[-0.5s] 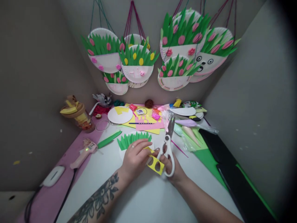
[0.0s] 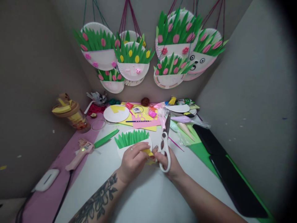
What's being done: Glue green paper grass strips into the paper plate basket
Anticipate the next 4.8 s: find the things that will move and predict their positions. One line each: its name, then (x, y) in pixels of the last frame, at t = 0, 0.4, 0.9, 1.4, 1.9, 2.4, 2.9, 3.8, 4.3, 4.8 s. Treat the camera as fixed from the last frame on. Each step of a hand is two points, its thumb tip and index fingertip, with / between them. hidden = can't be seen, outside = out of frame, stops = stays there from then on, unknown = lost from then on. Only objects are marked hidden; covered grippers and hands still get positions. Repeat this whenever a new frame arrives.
white-handled scissors: (165, 141) (166, 142) (158, 147) (145, 161) (144, 160) (144, 160) (145, 160) stops
yellow paper piece with cutouts: (150, 155) (152, 156) (142, 148) (126, 144) stops
left hand: (148, 154)/(149, 157) (145, 153)/(149, 159) (143, 146)/(143, 148) (129, 139)/(128, 142) (129, 139)/(129, 143) (130, 139)/(129, 143) (131, 140)/(131, 145) (129, 140)/(128, 146) stops
right hand: (154, 154)/(155, 154) (153, 154)/(158, 149) (149, 158)/(155, 154) (143, 178)/(149, 169) (140, 178)/(148, 170) (142, 176)/(149, 169) (142, 176)/(150, 169) (149, 178)/(150, 170) (148, 178)/(150, 170) (145, 178)/(150, 170)

